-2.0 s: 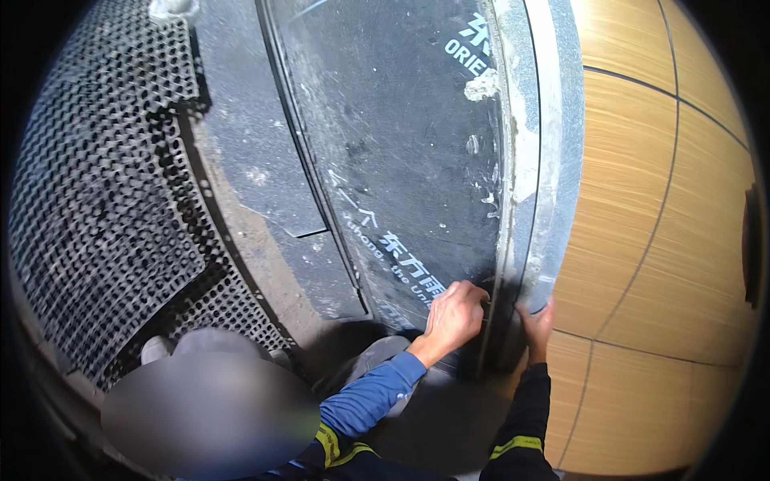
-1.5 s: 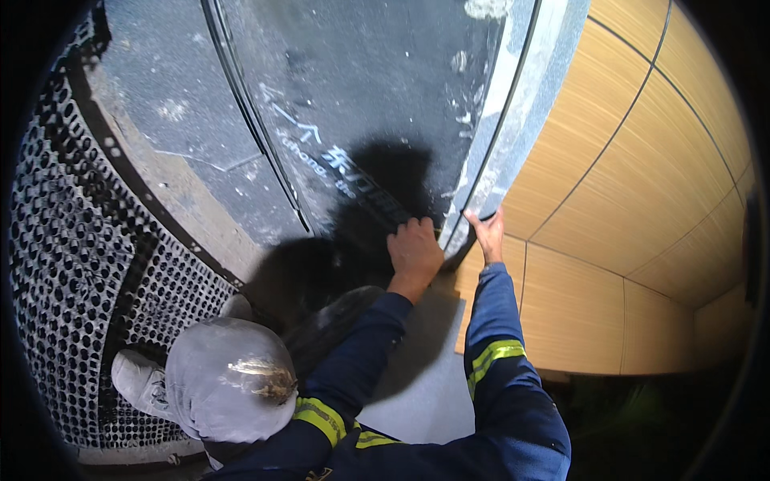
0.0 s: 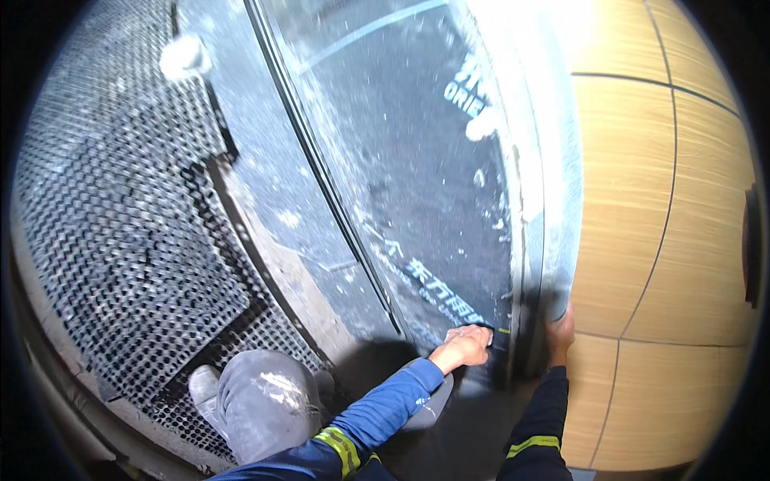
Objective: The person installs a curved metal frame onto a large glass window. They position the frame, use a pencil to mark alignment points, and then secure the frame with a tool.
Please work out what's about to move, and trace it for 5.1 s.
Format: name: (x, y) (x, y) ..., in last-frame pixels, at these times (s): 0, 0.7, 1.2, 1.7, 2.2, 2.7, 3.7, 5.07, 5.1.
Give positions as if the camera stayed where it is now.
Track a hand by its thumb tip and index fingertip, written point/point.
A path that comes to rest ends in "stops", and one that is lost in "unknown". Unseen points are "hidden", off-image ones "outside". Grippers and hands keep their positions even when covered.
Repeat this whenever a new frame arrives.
long metal straightedge bar: (556, 108) (530, 91) (530, 93) (540, 93) (535, 83) (533, 75) (541, 118) (479, 13) (479, 12)
left hand: (482, 350)/(484, 341) (545, 214)/(564, 207) (529, 223)/(559, 214) stops
right hand: (539, 315)/(568, 300) (532, 307)/(559, 292) (534, 305)/(558, 293) (537, 305)/(561, 295) (533, 306)/(561, 296) (534, 306)/(562, 296) (537, 306)/(561, 294) (535, 286)/(565, 272) (534, 286)/(565, 273)

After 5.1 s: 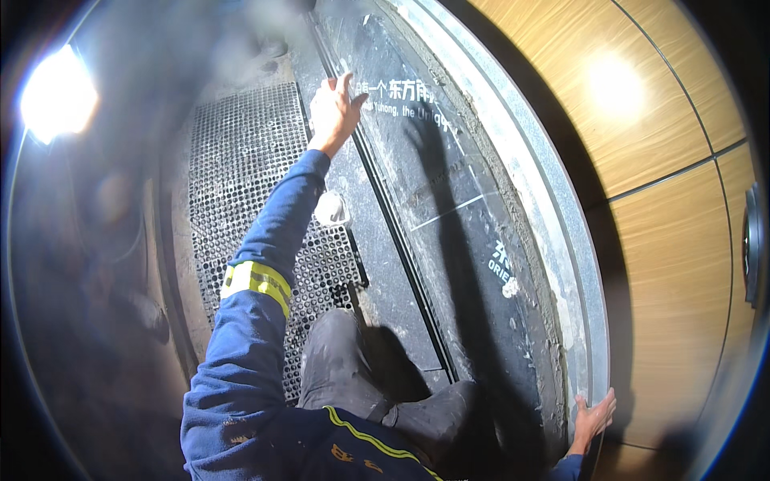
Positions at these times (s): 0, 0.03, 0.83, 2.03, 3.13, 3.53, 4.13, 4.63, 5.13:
long metal straightedge bar: (535, 150) (536, 149) (523, 142) (583, 266) (567, 232) (556, 195) (554, 202) (557, 200) (565, 226)
left hand: (366, 97)/(350, 75) (365, 88)/(350, 66) (376, 18)/outside (410, 312)/(422, 300) (488, 336)/(502, 327) (437, 313)/(446, 301) (398, 169)/(394, 150) (371, 129)/(361, 112) (367, 118)/(379, 77)

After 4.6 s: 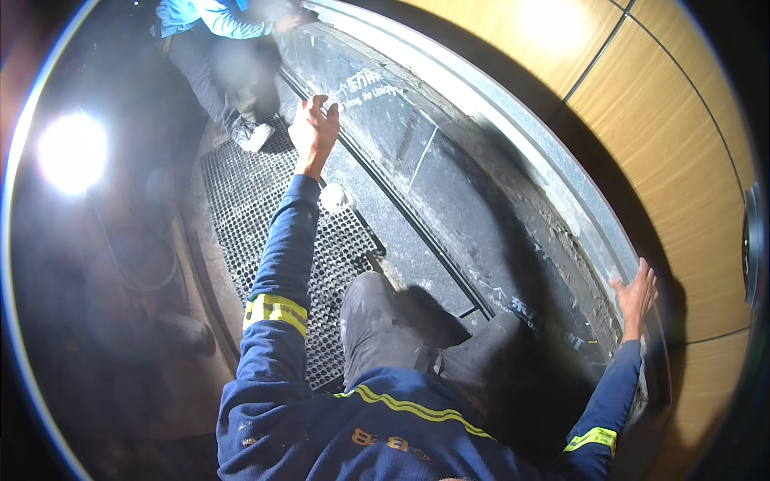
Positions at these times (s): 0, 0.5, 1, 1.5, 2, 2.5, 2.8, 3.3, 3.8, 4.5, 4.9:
long metal straightedge bar: (511, 114) (528, 133) (543, 140) (510, 118) (516, 129) (527, 136) (542, 145) (568, 177) (586, 203) (595, 221) (593, 215)
yellow pencil: (476, 122) (476, 122) (413, 94) (388, 70) (407, 77) (440, 105) (494, 151) (556, 222) (579, 266) (604, 326) (611, 329)
left hand: (335, 107)/(324, 98) (327, 97)/(323, 67) (403, 111)/(409, 88) (405, 80)/(401, 80) (410, 83)/(406, 82) (442, 113)/(441, 106) (497, 164)/(499, 156) (562, 251)/(564, 243) (590, 301)/(590, 290) (594, 348)/(599, 340) (613, 344)/(616, 341)
right hand: (618, 284)/(645, 258) (617, 284)/(643, 259) (622, 287)/(648, 262) (621, 287)/(645, 261) (623, 286)/(644, 261) (616, 284)/(641, 259) (614, 279)/(639, 256) (609, 271)/(631, 255) (618, 267)/(632, 254) (616, 264)/(624, 253) (614, 265)/(625, 254)

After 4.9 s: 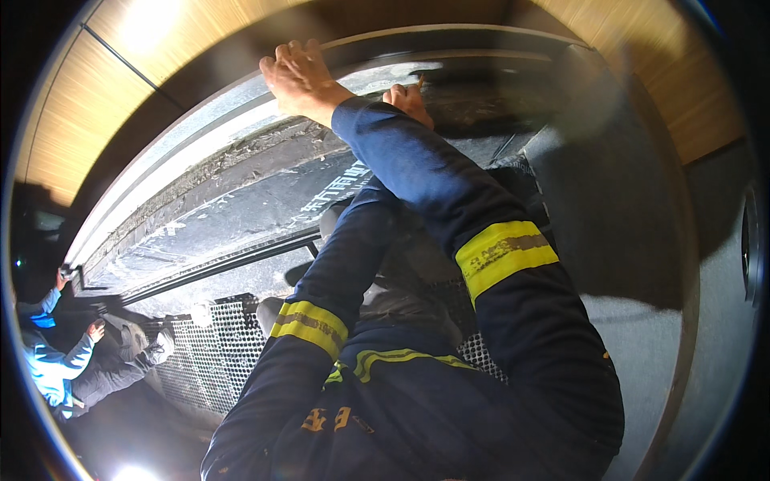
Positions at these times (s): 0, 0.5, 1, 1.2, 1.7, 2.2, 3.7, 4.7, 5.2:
long metal straightedge bar: (199, 130) (196, 126) (184, 134) (178, 141) (145, 164) (132, 175) (124, 116) (159, 250) (210, 281)
yellow pencil: (419, 84) (355, 98) (291, 118) (253, 136) (161, 191) (116, 228) (94, 210) (232, 294) (270, 291)
left hand: (413, 103)/(414, 96) (372, 125)/(361, 111) (295, 137)/(287, 125) (258, 151)/(251, 141) (167, 206)/(159, 192) (120, 241)/(115, 227) (81, 218)/(91, 206) (240, 296)/(248, 284) (282, 294)/(285, 282)
right hand: (285, 89)/(277, 69) (284, 95)/(276, 64) (292, 95)/(283, 59) (291, 98)/(282, 59) (304, 91)/(286, 50) (311, 92)/(291, 49) outside (358, 171)/(337, 146) (365, 244)/(356, 219)

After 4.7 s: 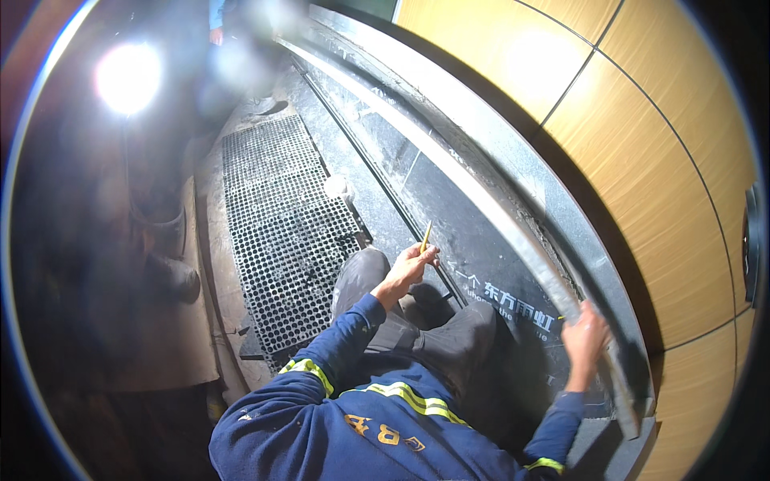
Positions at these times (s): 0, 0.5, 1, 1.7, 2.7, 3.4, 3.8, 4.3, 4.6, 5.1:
long metal straightedge bar: (439, 156) (389, 200) (399, 192) (362, 204) (350, 209) stops
yellow pencil: (426, 238) (411, 269) (420, 251) (415, 196) (436, 227) (458, 258) (456, 310) (437, 289) (446, 243) (352, 83)
left hand: (432, 249)/(436, 253) (414, 281)/(421, 281) (421, 262)/(428, 265) (416, 214)/(424, 209) (433, 243)/(437, 236) (442, 272)/(442, 269) (390, 264)/(389, 257) outside (184, 415)/(198, 416) (174, 157)/(179, 166)
right hand: (571, 324)/(583, 308) (484, 343)/(498, 329) (500, 333)/(511, 323) (478, 361)/(483, 364) (453, 367)/(453, 368) (441, 267)/(438, 264) (448, 317)/(447, 323) (443, 298)/(448, 316) (446, 250)/(459, 265) (414, 190)/(422, 204)

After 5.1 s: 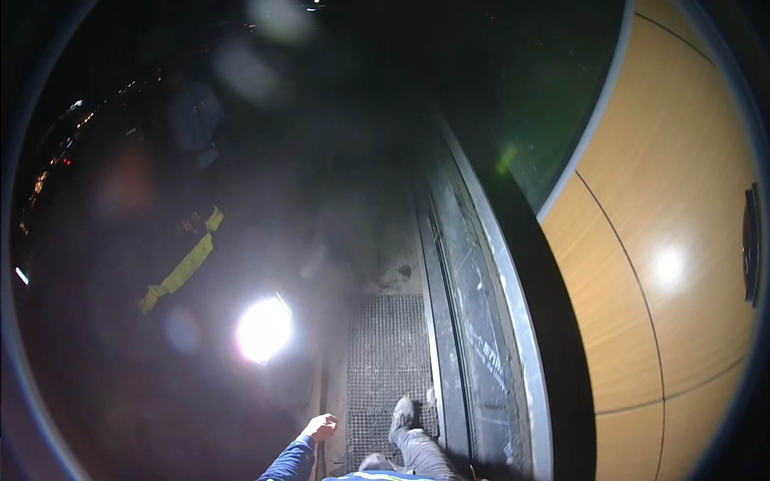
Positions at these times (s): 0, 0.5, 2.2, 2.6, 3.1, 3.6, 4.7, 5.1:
yellow pencil: (473, 406) (467, 279) hidden hidden hidden hidden hidden hidden
left hand: (332, 424)/(335, 425) (351, 333)/(352, 334) (322, 97)/(321, 99) (326, 110)/(326, 114) (324, 93)/(324, 95) (324, 94)/(322, 96) (300, 86)/(300, 88) (290, 78)/(292, 80)
right hand: (475, 473)/(475, 478) (470, 288)/(472, 291) (385, 117)/(386, 119) (380, 76)/(381, 77) (370, 79)/(370, 80) (340, 69)/(341, 70) (269, 89)/(270, 92) (263, 90)/(265, 93)

